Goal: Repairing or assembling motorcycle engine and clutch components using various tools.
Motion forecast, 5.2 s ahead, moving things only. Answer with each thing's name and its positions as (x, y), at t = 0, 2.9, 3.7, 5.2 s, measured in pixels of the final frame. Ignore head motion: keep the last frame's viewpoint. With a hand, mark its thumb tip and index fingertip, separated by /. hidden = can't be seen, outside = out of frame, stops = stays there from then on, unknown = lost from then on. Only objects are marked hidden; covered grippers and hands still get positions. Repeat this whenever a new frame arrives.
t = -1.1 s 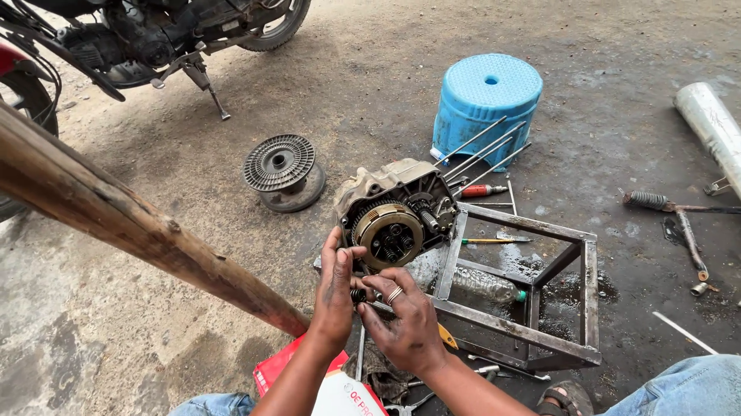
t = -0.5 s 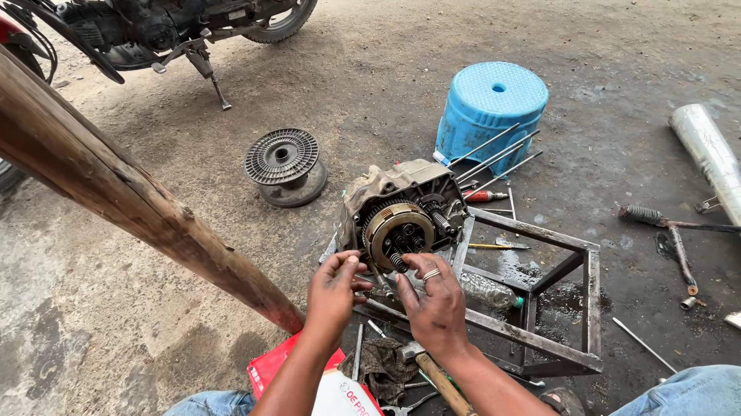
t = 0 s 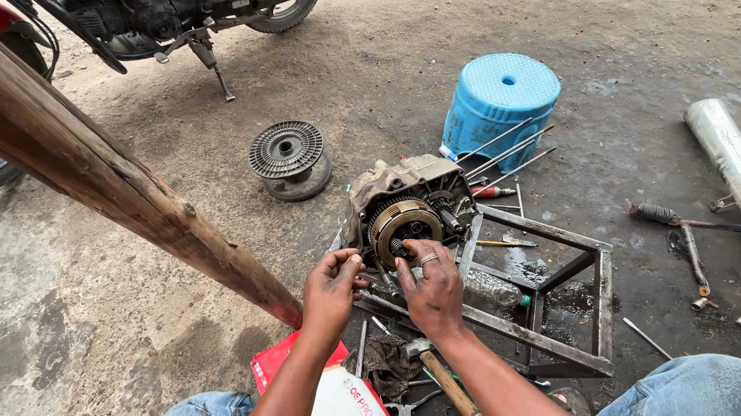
clutch lifter plate with bolts: hidden outside (421, 276) (408, 250)
right hand: (400, 260)/(406, 245) outside (441, 274)/(439, 262) (428, 253)/(429, 240)

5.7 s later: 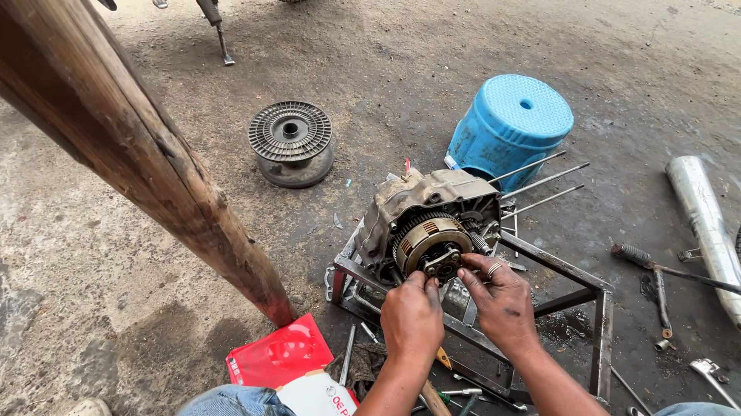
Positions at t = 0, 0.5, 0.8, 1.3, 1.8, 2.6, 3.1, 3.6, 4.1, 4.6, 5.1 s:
left hand: (434, 278)/(431, 290) (434, 275)/(431, 285) (433, 276)/(429, 285) (432, 274)/(428, 283) stops
right hand: (461, 272)/(463, 258) (458, 277)/(466, 265) (458, 271)/(468, 270) (456, 269)/(468, 282) (458, 268)/(467, 279) (457, 269)/(469, 273) (454, 277)/(467, 265) (454, 268)/(466, 272) (455, 264)/(465, 274) (456, 263)/(465, 278) (452, 266)/(462, 281)

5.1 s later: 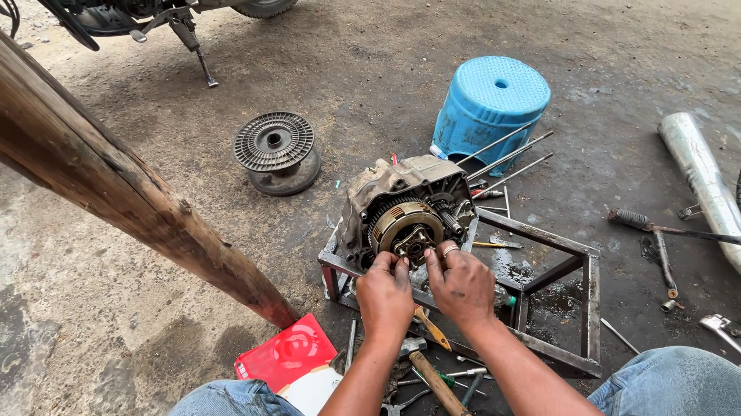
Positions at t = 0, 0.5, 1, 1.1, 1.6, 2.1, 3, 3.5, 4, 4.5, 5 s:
left hand: (403, 258)/(402, 265) (402, 259)/(401, 264) (400, 258)/(401, 263) (400, 258)/(400, 264) (400, 258)/(400, 264) (401, 258)/(400, 264) (401, 255)/(399, 260) (401, 251)/(398, 258) (400, 253)/(399, 259) (397, 255)/(399, 258) (393, 255)/(393, 251)
right hand: (427, 251)/(440, 264) (420, 242)/(428, 234) (421, 244)/(427, 234) (419, 241)/(427, 236) (416, 236)/(431, 236) (416, 237)/(432, 240) (415, 234)/(433, 237) (418, 228)/(433, 233) (416, 233)/(431, 233) (405, 252)/(413, 243) (406, 254)/(410, 240)

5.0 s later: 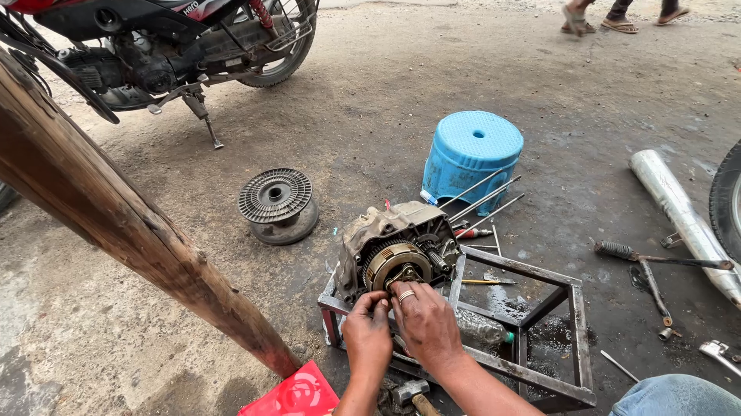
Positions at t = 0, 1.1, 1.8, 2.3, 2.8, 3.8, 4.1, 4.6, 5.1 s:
left hand: (384, 302)/(384, 297) (385, 307)/(363, 259) stops
right hand: (394, 300)/(398, 287) (389, 295)/(401, 295) (387, 290)/(403, 294) (383, 292)/(403, 295) (381, 290)/(402, 294) (401, 312)/(409, 302) (400, 304)/(410, 307) stops

